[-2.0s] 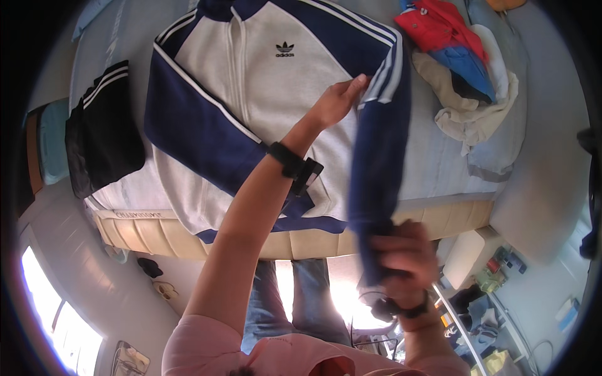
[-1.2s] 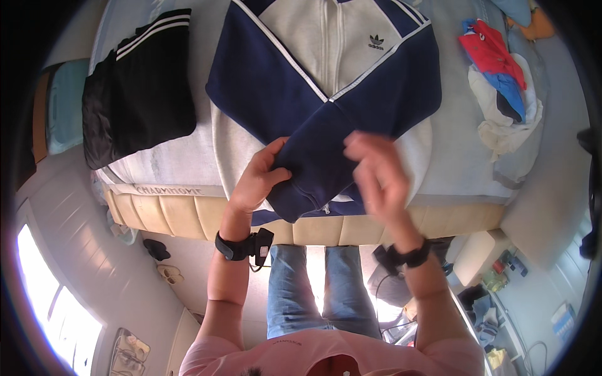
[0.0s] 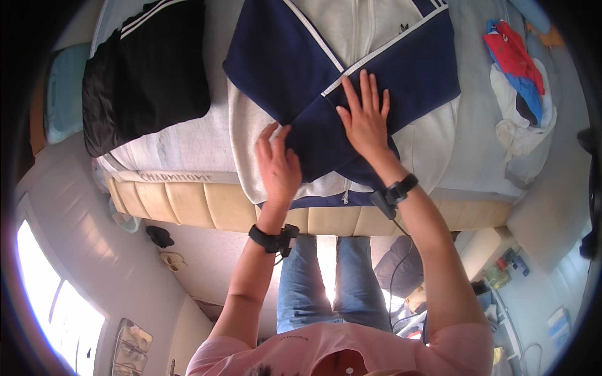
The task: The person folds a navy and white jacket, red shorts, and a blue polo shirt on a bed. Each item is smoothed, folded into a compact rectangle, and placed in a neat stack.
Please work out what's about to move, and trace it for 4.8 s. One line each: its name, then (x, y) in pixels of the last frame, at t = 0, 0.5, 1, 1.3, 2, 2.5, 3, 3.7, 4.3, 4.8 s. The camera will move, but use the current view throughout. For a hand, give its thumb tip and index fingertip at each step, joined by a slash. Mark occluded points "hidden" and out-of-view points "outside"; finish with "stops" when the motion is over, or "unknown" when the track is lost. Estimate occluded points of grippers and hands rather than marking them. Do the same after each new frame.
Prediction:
navy and white jacket: (343, 86) (345, 83) (343, 83) (341, 87) (339, 92) (340, 85) (341, 90) (286, 87) (293, 84) (272, 86)
left hand: (291, 151)/(287, 127) (295, 139)/(288, 144) (287, 156)/(286, 157) (283, 154)/(279, 154) (340, 154)/(342, 127) (319, 155)/(319, 129) (242, 156)/(246, 152) (233, 165)/(240, 149) (259, 117)/(253, 115) (228, 123)/(226, 117)
right hand: (338, 106)/(345, 76) (381, 152)/(395, 141) (391, 151)/(396, 150) (393, 150)/(397, 150) (350, 150)/(355, 127) (375, 149)/(392, 129) (427, 174)/(429, 162) (238, 186)/(231, 160) (301, 10)/(275, 3) (247, 21)/(232, 4)

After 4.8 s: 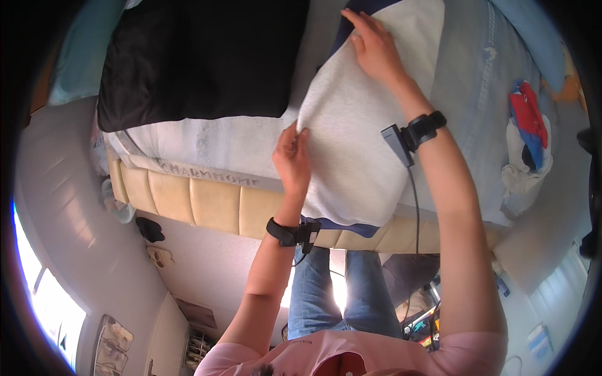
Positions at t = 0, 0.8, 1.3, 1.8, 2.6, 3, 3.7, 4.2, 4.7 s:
navy and white jacket: (365, 108) (370, 115) (367, 118) (346, 115) (355, 115) (363, 107) (375, 85) (387, 97) (374, 129)
left hand: (305, 129)/(302, 122) (361, 107)/(371, 86) (361, 109)/(373, 87) (332, 220)/(359, 209) (312, 213)/(310, 196) (299, 213)/(301, 198) (400, 90)/(412, 58) (359, 62)/(357, 49) (366, 89)/(381, 64)
right hand: (351, 34)/(344, 11) (382, 166)/(389, 154) (384, 162)/(387, 165) (385, 248)/(381, 231) (393, 163)/(364, 171) (400, 168)/(376, 164) (435, 20)/(436, 16) (447, 77)/(437, 58) (405, 144)/(387, 138)

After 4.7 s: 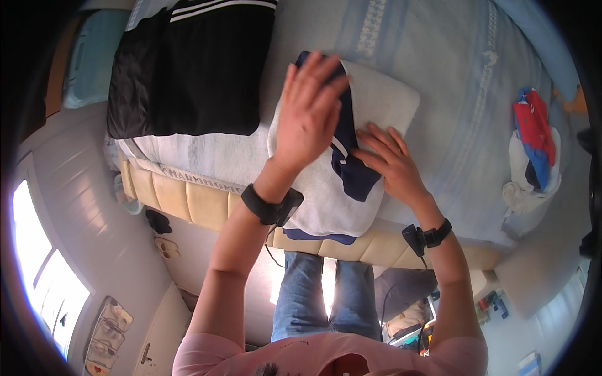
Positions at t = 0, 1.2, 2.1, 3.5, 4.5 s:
navy and white jacket: (340, 146) (341, 148) (338, 155) (320, 214) (327, 204)
left hand: (330, 106)/(341, 80) (351, 139)/(358, 113) (347, 181)/(363, 161) (251, 199)/(251, 188) (314, 209)/(287, 187)
right hand: (380, 160)/(359, 154) (390, 132)/(420, 101) (389, 105)/(392, 82) (338, 255)/(333, 250) (344, 212)/(353, 195)

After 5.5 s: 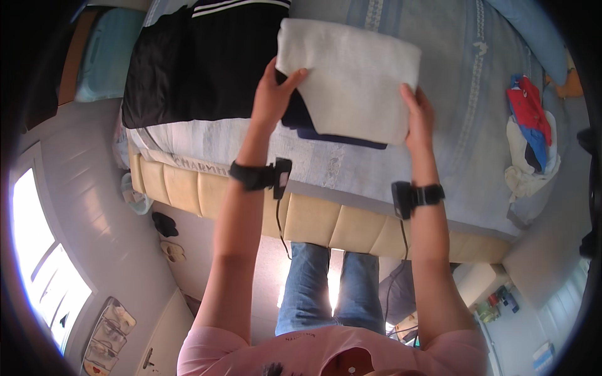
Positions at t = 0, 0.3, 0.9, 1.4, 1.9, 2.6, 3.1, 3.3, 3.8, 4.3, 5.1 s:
navy and white jacket: (348, 83) (353, 79) (348, 76) (346, 75) (339, 72) stops
red shorts: (530, 107) (530, 107) (530, 107) (530, 107) (530, 107) (521, 101) (507, 143) (471, 163) (459, 184) (450, 196) (468, 216)
left hand: (304, 76)/(288, 64) (308, 68)/(296, 49) (379, 79)/(381, 53) (376, 79)/(379, 51) (352, 107)/(348, 81) (394, 165)/(380, 136) (399, 166)/(386, 138) (402, 167)/(394, 151) (429, 214)/(435, 206) (436, 212)/(440, 191) (447, 231)/(450, 228)
right hand: (404, 93)/(403, 87) (402, 94)/(406, 89) (372, 74)/(378, 51) (364, 73)/(374, 50) (495, 128)/(514, 116) (541, 126)/(543, 127) (500, 197)/(503, 192) (447, 219)/(450, 214) (466, 211)/(464, 206) (482, 187)/(471, 183) (498, 220)/(487, 211)

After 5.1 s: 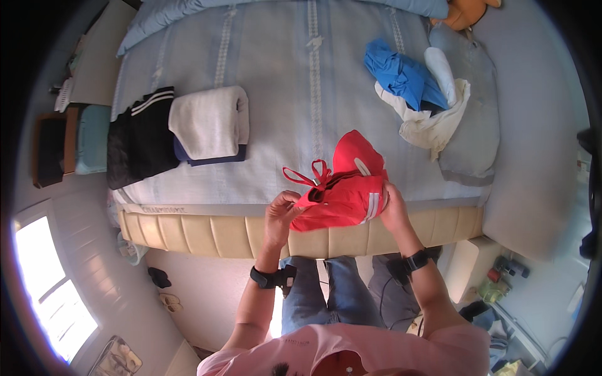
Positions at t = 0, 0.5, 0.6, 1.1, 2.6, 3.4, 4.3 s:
red shorts: (343, 188) (313, 238) (289, 272) (142, 369) hidden hidden hidden
left hand: (303, 205)/(301, 201) (242, 286)/(232, 286) (195, 316)/(181, 318) unknown
right hand: (388, 178)/(373, 177) (359, 251)/(367, 228) (348, 280)/(355, 260) unknown

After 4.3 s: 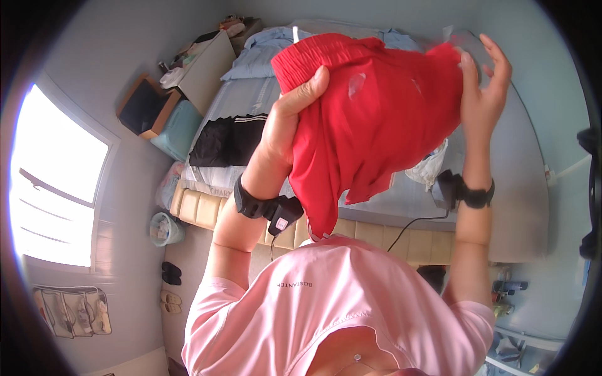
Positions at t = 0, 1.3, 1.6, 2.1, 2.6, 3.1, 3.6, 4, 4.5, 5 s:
red shorts: (367, 118) (289, 155) (290, 157) (294, 163) (291, 157) (286, 160) (279, 162) (291, 179) (261, 194) (249, 212)
left hand: (311, 68)/(341, 66) (253, 111)/(282, 94) (252, 116)/(281, 100) (267, 113)/(296, 102) (254, 121)/(287, 107) (232, 126)/(274, 110) (220, 89)/(248, 80) (281, 162)/(277, 107) (225, 148)/(248, 123) (224, 170)/(226, 126)
right hand: (468, 52)/(475, 43) (315, 169)/(312, 147) (341, 137)/(346, 139) (330, 141)/(320, 141) (333, 146)/(330, 136) (334, 163)/(319, 154) (316, 98)/(303, 96) (299, 115)/(306, 109) (286, 93)/(288, 69) (293, 188)/(283, 184)

